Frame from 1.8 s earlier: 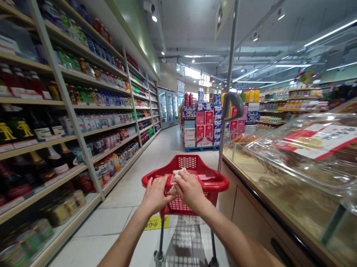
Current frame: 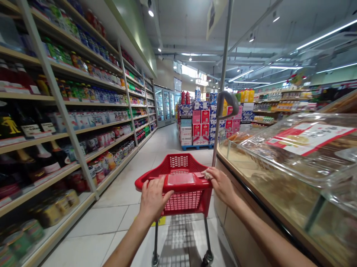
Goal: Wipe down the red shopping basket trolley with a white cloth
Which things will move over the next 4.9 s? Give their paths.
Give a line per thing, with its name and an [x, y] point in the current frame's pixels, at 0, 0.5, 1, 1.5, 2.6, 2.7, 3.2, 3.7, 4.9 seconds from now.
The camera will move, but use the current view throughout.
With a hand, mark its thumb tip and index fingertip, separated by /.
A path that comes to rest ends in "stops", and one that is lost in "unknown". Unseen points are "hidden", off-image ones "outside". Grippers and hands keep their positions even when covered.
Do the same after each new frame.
red shopping trolley: [180, 185] [182, 186] [175, 187] [169, 186] [173, 198] [173, 199] [172, 205] [171, 211] [172, 221]
white cloth: [208, 174] [198, 175] [189, 174] [179, 186] [199, 184] [219, 173] [211, 179] [221, 188] [230, 185]
left hand: [171, 190]/[166, 177] [178, 191]/[170, 178] [173, 199]/[169, 194] [181, 201]/[172, 187] [178, 210]/[174, 196] [176, 214]/[173, 198] [181, 223]/[176, 202] [179, 230]/[177, 204] [176, 249]/[178, 217]
right hand: [210, 180]/[202, 173] [208, 184]/[200, 174] [196, 182]/[188, 174] [192, 188]/[182, 182] [208, 188]/[199, 182] [216, 181]/[209, 175] [212, 187]/[205, 181] [226, 203]/[220, 192] [231, 211]/[224, 198]

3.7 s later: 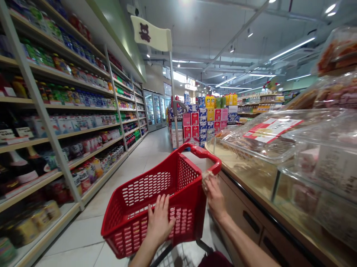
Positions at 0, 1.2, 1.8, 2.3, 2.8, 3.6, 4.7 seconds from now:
red shopping trolley: [163, 202] [163, 210] [162, 214] [162, 211] [165, 210] [167, 212] [169, 206]
white cloth: [208, 177] [214, 173] [185, 190] [167, 202] [127, 228] [134, 259] [154, 229]
left hand: [171, 217]/[168, 196] [168, 234]/[169, 206] [164, 238]/[168, 210] [141, 244]/[145, 219] [107, 266]/[107, 240] outside/[110, 242] [160, 244]/[164, 238]
right hand: [211, 189]/[206, 180] [215, 195]/[210, 185] [193, 198]/[183, 191] [182, 206]/[172, 200] [137, 240]/[130, 229] [138, 266]/[131, 261] [159, 247]/[154, 228]

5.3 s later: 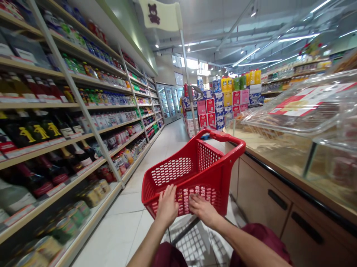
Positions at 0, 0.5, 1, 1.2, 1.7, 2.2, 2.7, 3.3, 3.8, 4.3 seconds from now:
white cloth: [192, 197] [199, 190] [209, 168] [217, 186] [227, 164] [239, 141] [223, 157] [190, 188] [153, 198] [177, 205]
left hand: [172, 202]/[175, 186] [179, 202]/[180, 183] [184, 199]/[185, 181] [186, 198]/[186, 180] [186, 199]/[187, 180] [186, 200]/[187, 180] [186, 201]/[186, 181] [162, 208]/[162, 191] [142, 221]/[144, 201] [152, 210]/[154, 191]
right hand: [190, 207]/[185, 205] [201, 197]/[194, 192] [216, 187]/[208, 181] [219, 188]/[212, 183] [234, 174]/[225, 169] [243, 154]/[235, 146] [227, 170]/[218, 165] [193, 200]/[185, 196] [156, 218]/[150, 215] [178, 210]/[170, 208]

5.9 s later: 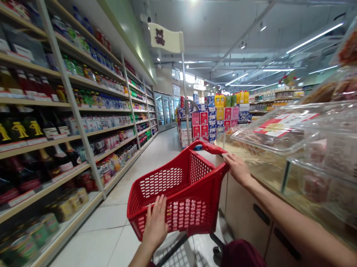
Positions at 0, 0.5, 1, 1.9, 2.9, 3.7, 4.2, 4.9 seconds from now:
white cloth: [225, 156] [212, 166] [197, 178] [197, 178] [179, 191] [198, 179] [224, 160] [202, 179]
left hand: [158, 225]/[165, 198] [159, 229]/[166, 199] [162, 228]/[167, 199] [167, 226]/[171, 200] stops
right hand: [227, 166]/[219, 160] [218, 174]/[208, 168] [208, 183]/[197, 178] [201, 188]/[192, 180] [186, 199]/[177, 193] [209, 186]/[198, 179] [228, 171]/[220, 162] [211, 186]/[200, 179]

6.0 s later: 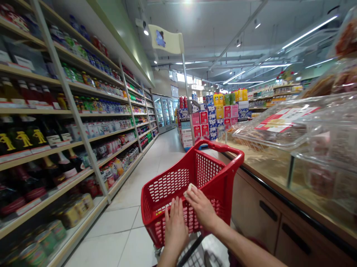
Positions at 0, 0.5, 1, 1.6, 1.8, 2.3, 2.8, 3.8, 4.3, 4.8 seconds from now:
red shopping trolley: [190, 194] [191, 193] [190, 194] [192, 190] [191, 188] [191, 189] [194, 188] [192, 186] [193, 185] [193, 183]
white cloth: [190, 189] [184, 190] [184, 187] [193, 184] [215, 170] [198, 182] [197, 180] [191, 192] [207, 194] [212, 193]
left hand: [178, 226]/[180, 200] [157, 233]/[158, 209] [151, 236]/[152, 212] [165, 229]/[166, 205] [164, 230]/[165, 205] [165, 230]/[167, 205] [171, 231]/[171, 205] [179, 233]/[178, 209] [180, 225]/[181, 202] [189, 223]/[190, 200]
right hand: [199, 196]/[189, 190] [189, 202]/[178, 193] [185, 200]/[176, 192] [203, 191]/[193, 185] [216, 182]/[207, 175] [205, 186]/[196, 181] [202, 189]/[193, 183] [197, 201]/[188, 195] [212, 207]/[203, 200] [214, 205]/[205, 194]

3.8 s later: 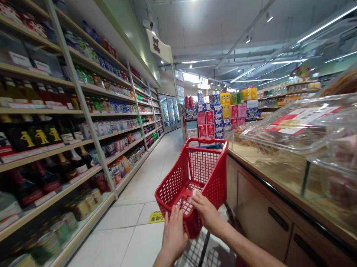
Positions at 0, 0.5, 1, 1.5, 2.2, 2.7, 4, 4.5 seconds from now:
red shopping trolley: [195, 187] [196, 186] [196, 183] [192, 183] [192, 183] [193, 183] [199, 180] hidden
white cloth: [194, 194] [211, 196] [215, 195] [199, 201] [218, 213] [216, 211] [220, 214] [224, 197]
left hand: [181, 234]/[181, 209] [182, 226]/[184, 203] [191, 224]/[193, 201] [191, 226]/[191, 202] [188, 225]/[190, 203] [183, 222]/[190, 204] [189, 215]/[193, 202] unknown
right hand: [200, 203]/[191, 196] [215, 210]/[206, 202] [218, 207]/[208, 196] [210, 211]/[200, 201] [226, 222]/[214, 210] [222, 223]/[211, 212] [219, 222]/[211, 214] [226, 211]/[223, 199]

